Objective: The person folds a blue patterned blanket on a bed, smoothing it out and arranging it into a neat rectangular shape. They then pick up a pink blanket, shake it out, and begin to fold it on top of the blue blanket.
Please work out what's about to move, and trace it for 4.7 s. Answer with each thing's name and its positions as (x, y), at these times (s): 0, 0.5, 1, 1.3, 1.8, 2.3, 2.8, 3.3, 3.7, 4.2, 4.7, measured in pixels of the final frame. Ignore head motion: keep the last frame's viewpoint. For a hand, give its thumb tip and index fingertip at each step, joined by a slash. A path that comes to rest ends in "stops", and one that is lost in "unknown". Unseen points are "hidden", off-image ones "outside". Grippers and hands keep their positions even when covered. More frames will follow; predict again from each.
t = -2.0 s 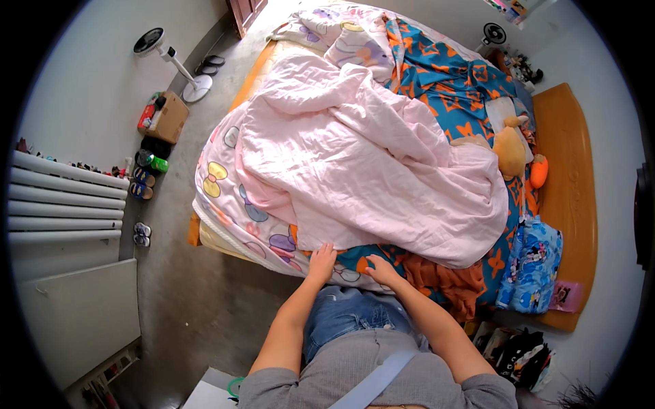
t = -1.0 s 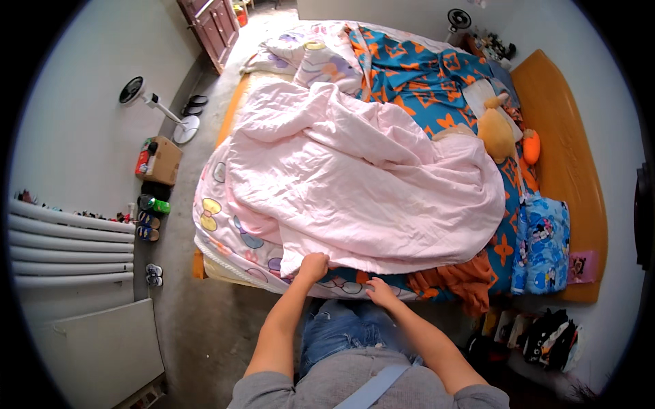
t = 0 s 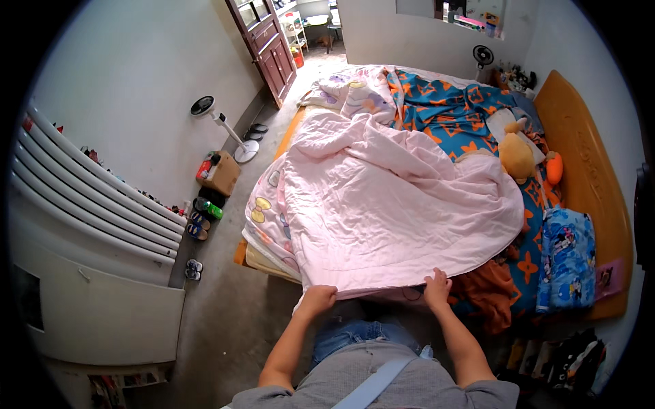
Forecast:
pale pink blanket: (384, 204) (379, 205) (364, 209) (360, 215) (344, 232) (352, 227) (364, 225) (376, 221) (381, 222) (388, 226) (392, 226)
left hand: (333, 295)/(333, 294) (312, 291)/(309, 293) (274, 291)/(273, 293) (257, 289)/(256, 290) (237, 297)/(237, 299) (247, 293)/(246, 293) (341, 322)/(342, 317) (324, 315)/(325, 311) (327, 311)/(324, 310) (339, 304)/(339, 301) (350, 302)/(353, 299)
right hand: (428, 284)/(427, 281) (431, 283)/(435, 269) (410, 285)/(410, 284) (387, 314)/(388, 315) (353, 338)/(356, 337) (344, 328)/(350, 329) (339, 318)/(345, 318) (396, 310)/(393, 305) (419, 298)/(420, 298) (428, 327)/(431, 326) (429, 322)/(432, 324)

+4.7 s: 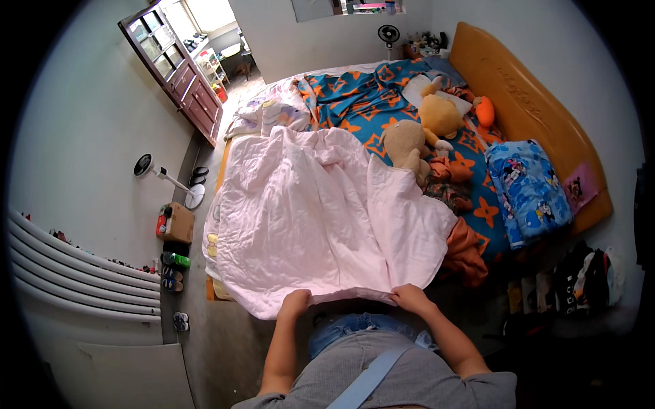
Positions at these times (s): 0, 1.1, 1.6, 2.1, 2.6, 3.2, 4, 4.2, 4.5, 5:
pale pink blanket: (325, 220) (315, 203) (316, 201) (321, 193) (328, 194) (327, 192) (318, 197) (321, 195) (322, 196) (324, 191)
left hand: (308, 302)/(311, 298) (325, 258)/(325, 263) (361, 256)/(363, 246) (377, 240)/(376, 244) (370, 257)/(367, 262) (391, 246)/(390, 246) (388, 247)/(387, 249) (391, 240)/(390, 242) (395, 234)/(394, 236) (395, 219)/(390, 219)
right hand: (389, 297)/(394, 298) (403, 255)/(398, 249) (399, 248)/(395, 245) (413, 240)/(406, 235) (425, 239)/(419, 239) (406, 256)/(411, 254) (408, 224)/(416, 207) (411, 223)/(411, 214) (413, 224)/(413, 211) (410, 230)/(405, 223)

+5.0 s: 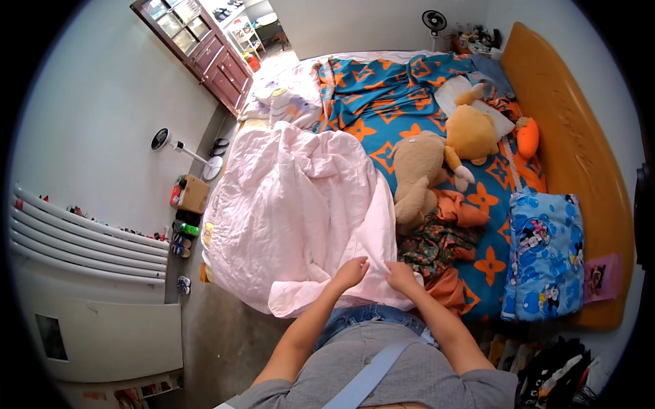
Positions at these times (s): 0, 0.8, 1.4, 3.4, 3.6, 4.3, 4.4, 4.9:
pale pink blanket: (302, 217) (293, 217) (287, 210) (343, 210) (342, 211) (331, 218) (329, 220) (326, 221)
left hand: (369, 264)/(367, 260) (353, 264)/(359, 248) (340, 288)/(350, 277) (408, 272)/(407, 264) (381, 281)/(376, 272) (341, 309)/(342, 299) (340, 310)/(341, 299) (320, 319)/(322, 311)
right hand: (386, 276)/(385, 265) (364, 299)/(362, 294) (372, 238)/(359, 230) (488, 182)/(487, 182) (462, 209)/(460, 210) (374, 295)/(375, 282) (373, 304)/(373, 286) (365, 307)/(367, 303)

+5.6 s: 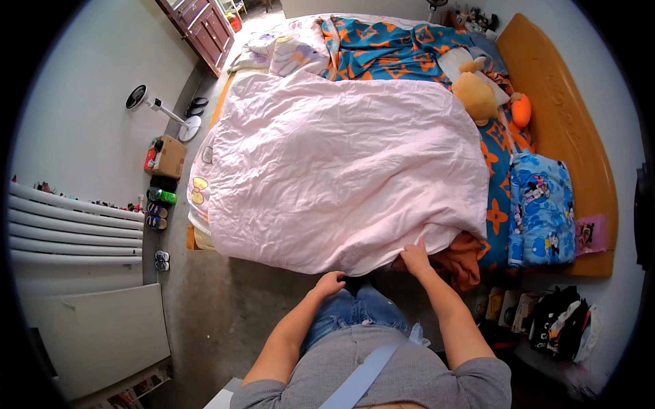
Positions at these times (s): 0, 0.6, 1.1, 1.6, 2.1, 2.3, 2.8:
pale pink blanket: (346, 172) (354, 189) (355, 199) (361, 203) (368, 206) (366, 202) (351, 201)
left hand: (344, 283)/(344, 274) (363, 285)/(368, 273) (347, 290)/(348, 286) (347, 294)/(348, 290) (353, 297)/(352, 293) (357, 300)/(356, 296) (360, 295)/(360, 290)
right hand: (405, 258)/(405, 257) (416, 286)/(412, 283) (429, 293)/(427, 285) (459, 279)/(458, 274) (473, 306)/(469, 302) (465, 308)/(461, 304) (399, 301)/(402, 281)

